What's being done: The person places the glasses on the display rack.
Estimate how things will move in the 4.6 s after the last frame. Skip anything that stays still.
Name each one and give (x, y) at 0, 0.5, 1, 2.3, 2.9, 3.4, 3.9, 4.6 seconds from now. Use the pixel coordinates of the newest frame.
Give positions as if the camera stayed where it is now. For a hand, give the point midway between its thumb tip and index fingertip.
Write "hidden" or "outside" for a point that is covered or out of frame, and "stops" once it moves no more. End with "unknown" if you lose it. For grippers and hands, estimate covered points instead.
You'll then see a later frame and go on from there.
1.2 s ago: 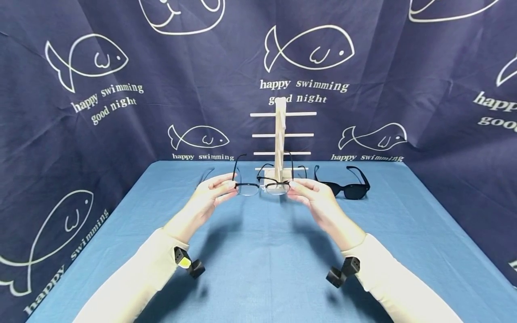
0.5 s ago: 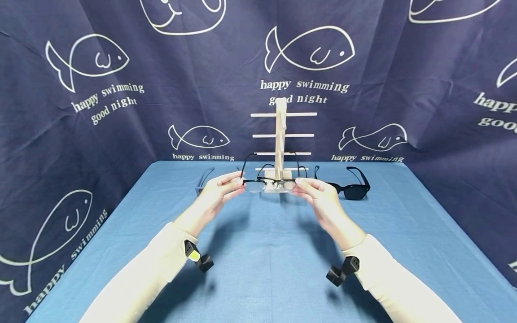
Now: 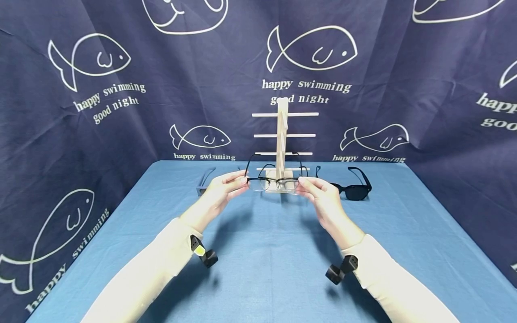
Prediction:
thin dark-framed clear eyeglasses: (273, 181) (276, 180) (278, 178) (281, 175) (282, 172) (282, 170) stops
left hand: (250, 177) (253, 175) (256, 174) (259, 171) (260, 170) (261, 168) stops
right hand: (305, 179) (308, 177) (308, 177) (309, 174) (309, 173) (310, 170) stops

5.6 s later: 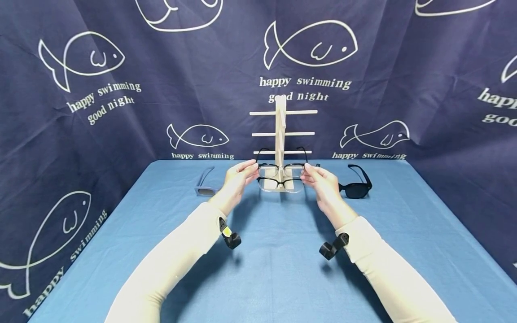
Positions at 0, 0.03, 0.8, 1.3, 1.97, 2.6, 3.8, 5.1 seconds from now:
left hand: (261, 164) (261, 164) (258, 166) (251, 170) (245, 177) (242, 180) (252, 184) (242, 189)
right hand: (310, 166) (310, 166) (313, 169) (310, 176) (304, 181) (299, 181) (302, 181) (289, 186)

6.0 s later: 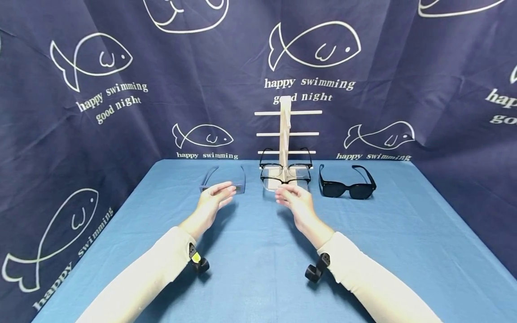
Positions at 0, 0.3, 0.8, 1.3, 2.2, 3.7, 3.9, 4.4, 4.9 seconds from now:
left hand: (236, 187) (232, 187) (223, 185) (216, 184) (208, 182) (206, 181) (204, 182) (206, 186) (206, 187)
right hand: (284, 189) (279, 191) (272, 194) (267, 192) (260, 186) (249, 183) stops

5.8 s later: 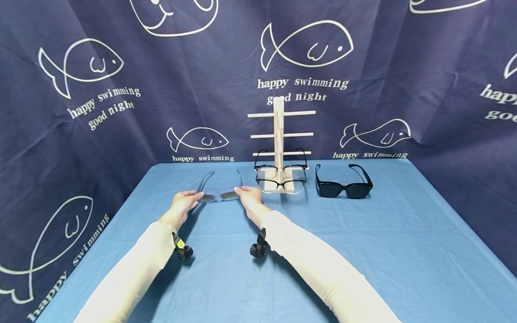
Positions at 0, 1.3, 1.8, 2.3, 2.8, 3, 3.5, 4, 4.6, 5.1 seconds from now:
blue-framed sunglasses: (217, 196) (212, 195) (208, 193) (208, 193) (209, 192) (209, 192) (207, 189) (208, 186) (209, 182) (213, 178)
left hand: (203, 194) (196, 191) (192, 190) (193, 190) (192, 189) (192, 189) (189, 187) (189, 182) (188, 179) (192, 173)
right hand: (242, 188) (237, 187) (235, 186) (235, 185) (236, 185) (237, 184) (236, 180) (237, 177) (239, 172) (243, 168)

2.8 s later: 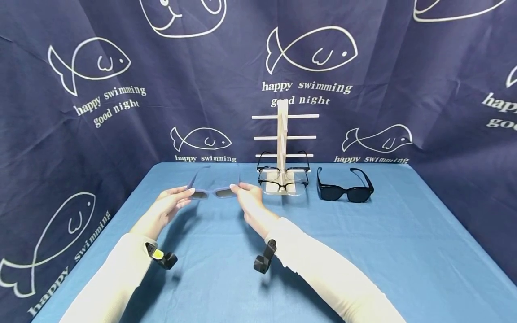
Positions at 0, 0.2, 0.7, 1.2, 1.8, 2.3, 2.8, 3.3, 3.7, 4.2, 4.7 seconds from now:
blue-framed sunglasses: (212, 192) (211, 192) (210, 189) (211, 186) (212, 182) (216, 177) (220, 175) (223, 173) (229, 171) (237, 171) (243, 169)
left hand: (195, 189) (194, 189) (192, 186) (193, 182) (192, 178) (196, 172) (199, 170) (201, 169) (207, 167) (214, 166) (220, 164)
right hand: (239, 185) (239, 185) (238, 181) (240, 177) (242, 173) (247, 169) (251, 166) (256, 164) (263, 161) (270, 160) (278, 159)

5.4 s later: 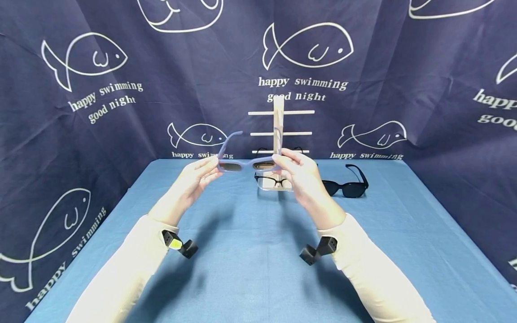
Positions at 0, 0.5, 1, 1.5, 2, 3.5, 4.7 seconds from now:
blue-framed sunglasses: (246, 164) (252, 164) (258, 164) (266, 163) (272, 163) (277, 154) (279, 147)
left hand: (222, 160) (226, 160) (232, 159) (240, 158) (245, 157) (252, 151) (255, 145)
right hand: (282, 154) (287, 153) (294, 155) (301, 154) (307, 154) (308, 147) (311, 140)

